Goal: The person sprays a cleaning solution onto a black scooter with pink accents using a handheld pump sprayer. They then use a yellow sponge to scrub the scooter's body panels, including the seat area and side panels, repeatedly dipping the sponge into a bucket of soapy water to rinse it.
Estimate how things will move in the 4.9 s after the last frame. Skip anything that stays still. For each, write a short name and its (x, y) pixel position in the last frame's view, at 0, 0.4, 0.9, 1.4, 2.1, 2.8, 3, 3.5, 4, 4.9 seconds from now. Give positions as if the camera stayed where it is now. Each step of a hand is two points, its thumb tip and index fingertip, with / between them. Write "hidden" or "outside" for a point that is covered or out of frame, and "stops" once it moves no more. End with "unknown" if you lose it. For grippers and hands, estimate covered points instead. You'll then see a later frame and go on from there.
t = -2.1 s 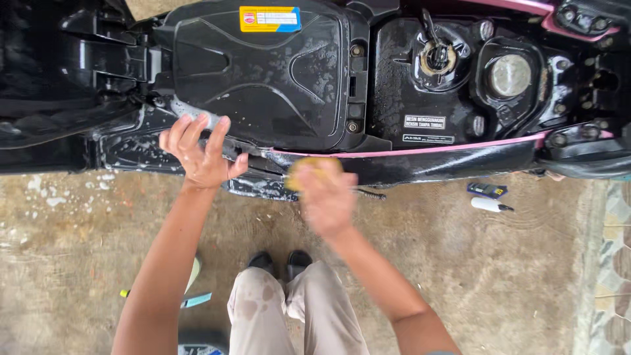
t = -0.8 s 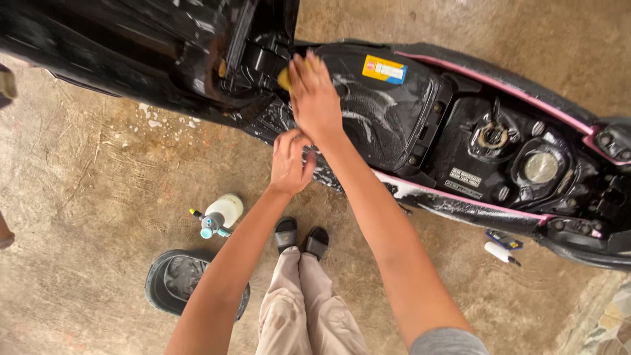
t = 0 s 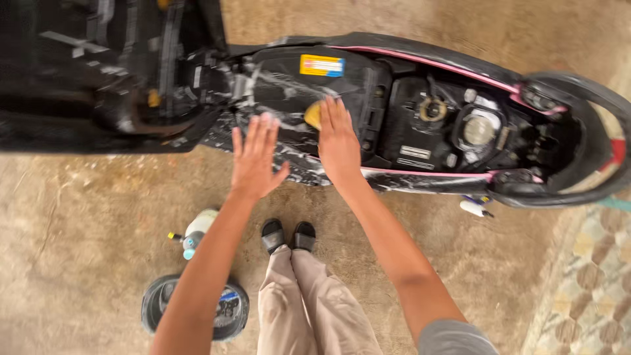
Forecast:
yellow sponge: (319, 115) (458, 180) (344, 163) (372, 170) (623, 140) outside outside (618, 171) outside outside
left hand: (288, 164)/(272, 121) (333, 135)/(323, 92) (333, 137)/(326, 91) (349, 136)/(339, 106) (568, 202)/(556, 197) (612, 187)/(591, 184) (614, 189)/(590, 188) (600, 190)/(591, 184) (598, 183)/(582, 184) (585, 182)/(566, 183)
right hand: (325, 133)/(324, 103) (442, 187)/(461, 169) (345, 170)/(345, 153) (367, 190)/(372, 170) (619, 148)/outside outside outside (612, 176)/outside (623, 168)/outside outside

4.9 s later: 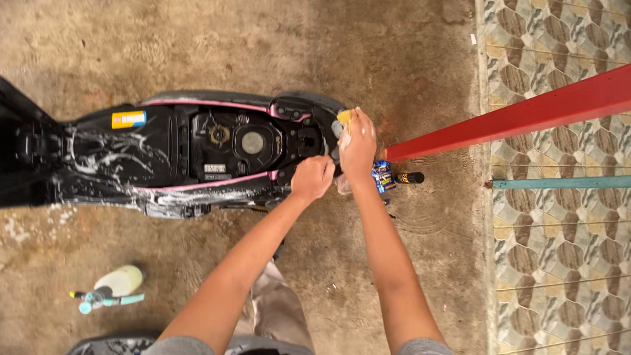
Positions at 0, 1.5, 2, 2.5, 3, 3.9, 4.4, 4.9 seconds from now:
yellow sponge: (345, 121) (292, 92) (333, 109) (280, 92) (325, 106) (276, 88) (353, 120) (271, 96)
left hand: (331, 161)/(329, 166) (331, 134)/(331, 145) (335, 128)/(331, 136) (340, 125)/(336, 134) (335, 126)/(330, 133) (336, 124)/(326, 129) stops
right hand: (345, 129)/(351, 112) (297, 89)/(291, 82) (339, 115)/(328, 95) (291, 96)/(279, 90) (329, 112)/(321, 93) (280, 89)/(280, 82) (355, 132)/(345, 110) (274, 101)/(269, 85)

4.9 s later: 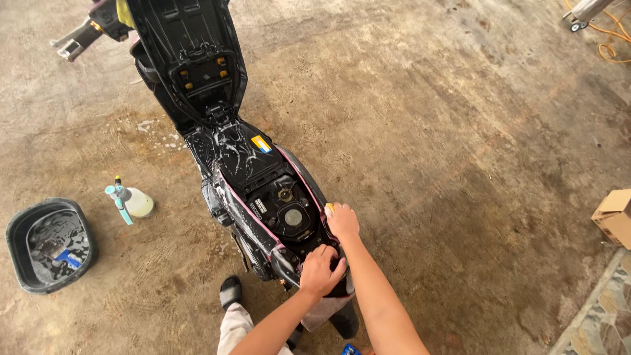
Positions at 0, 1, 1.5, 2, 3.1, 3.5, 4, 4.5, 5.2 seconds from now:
yellow sponge: (330, 209) (329, 209) (353, 264) (335, 218) (339, 223) (352, 264) (331, 224) (339, 233) (337, 233)
left hand: (344, 260)/(334, 257) (343, 259)/(335, 258) (340, 258)/(334, 257) (343, 263)/(335, 267) (338, 268)/(335, 267) (340, 266)/(336, 267) (334, 259)/(329, 260) (334, 255)/(327, 256) (338, 248)/(332, 250)
right hand: (329, 213)/(337, 204) (328, 212)/(336, 206) (345, 271)/(353, 254) (336, 219)/(335, 212) (342, 230)/(341, 221) (349, 274)/(355, 262) (335, 226)/(334, 221) (343, 237)/(343, 232) (338, 231)/(335, 223)

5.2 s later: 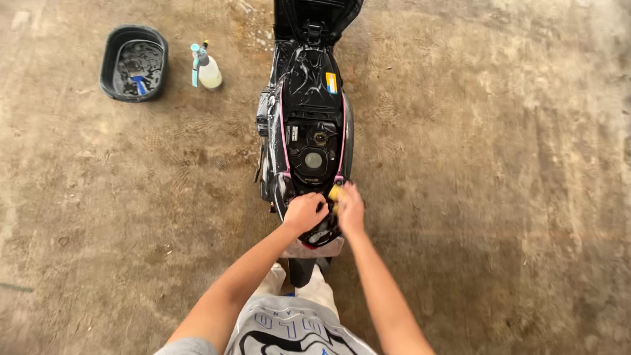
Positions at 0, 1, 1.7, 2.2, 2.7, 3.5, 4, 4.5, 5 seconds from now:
yellow sponge: (336, 195) (347, 175) (340, 178) (341, 181) (343, 185) (346, 184) (341, 205) (349, 204) (356, 180)
left hand: (326, 205)/(321, 203) (325, 205)/(320, 206) (323, 205)/(316, 208) (323, 203)/(317, 205) (322, 202)/(316, 205) (322, 203)/(317, 203) (323, 203)/(318, 204) (332, 214)/(326, 214) (334, 219)/(323, 226)
right hand: (338, 194)/(340, 187) (349, 177)/(349, 172) (343, 186)/(347, 172) (337, 210)/(338, 208) (346, 185)/(349, 177) (351, 184)/(349, 176) (347, 205)/(349, 193) (346, 208)/(353, 197) (354, 192)/(356, 178)

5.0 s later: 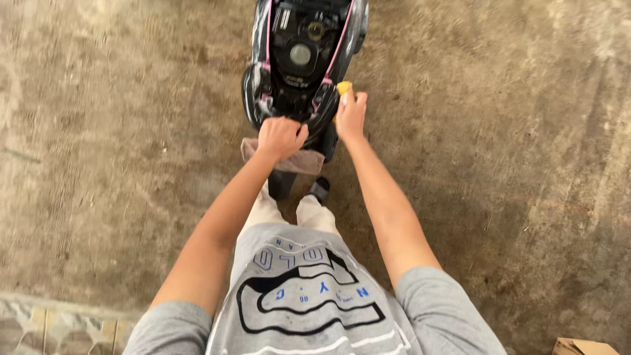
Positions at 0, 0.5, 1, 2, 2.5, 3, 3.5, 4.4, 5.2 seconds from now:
yellow sponge: (345, 91) (320, 116) (340, 93) (303, 119) (300, 136) (303, 133) (285, 165) (291, 125) (280, 129)
left hand: (306, 126)/(294, 134) (300, 122)/(294, 127) (298, 116)/(291, 125) (297, 118)/(288, 129) (295, 117)/(283, 128) (297, 116)/(286, 127) (259, 154)/(255, 157) (274, 155)/(263, 138) (283, 155)/(259, 134)
right hand: (340, 105)/(346, 89) (315, 130)/(324, 106) (339, 99)/(342, 88) (310, 130)/(312, 122) (298, 138)/(299, 125) (298, 142)/(299, 124) (290, 176)/(285, 170) (298, 145)/(297, 127) (297, 146)/(296, 132)

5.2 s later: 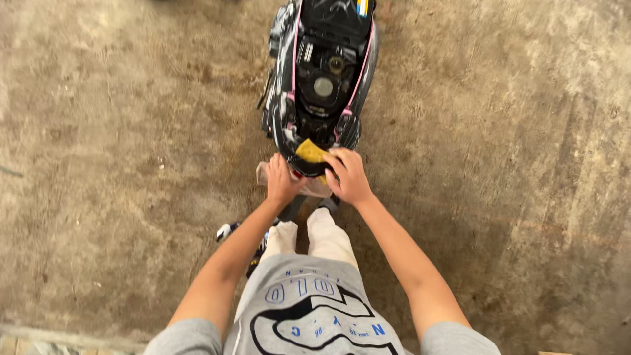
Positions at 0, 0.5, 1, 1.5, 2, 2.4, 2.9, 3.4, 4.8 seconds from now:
yellow sponge: (313, 154) (284, 152) (287, 143) (290, 157) (291, 151) (297, 172) (298, 175) (326, 128) (347, 179)
left hand: (306, 176)/(285, 155) (278, 157)/(271, 144) (296, 172)/(281, 143) (287, 168)/(284, 157) (294, 166)/(279, 145) (297, 174)/(293, 162) (291, 180)/(285, 168) (323, 147)/(316, 127) (331, 150)/(321, 143)
right hand: (328, 171)/(328, 158) (298, 176)/(298, 148) (287, 169)/(293, 146) (298, 142)/(302, 138) (304, 141)/(306, 136) (303, 142)/(305, 137) (306, 143)/(308, 139) (331, 127)/(333, 109) (351, 169)/(356, 164)

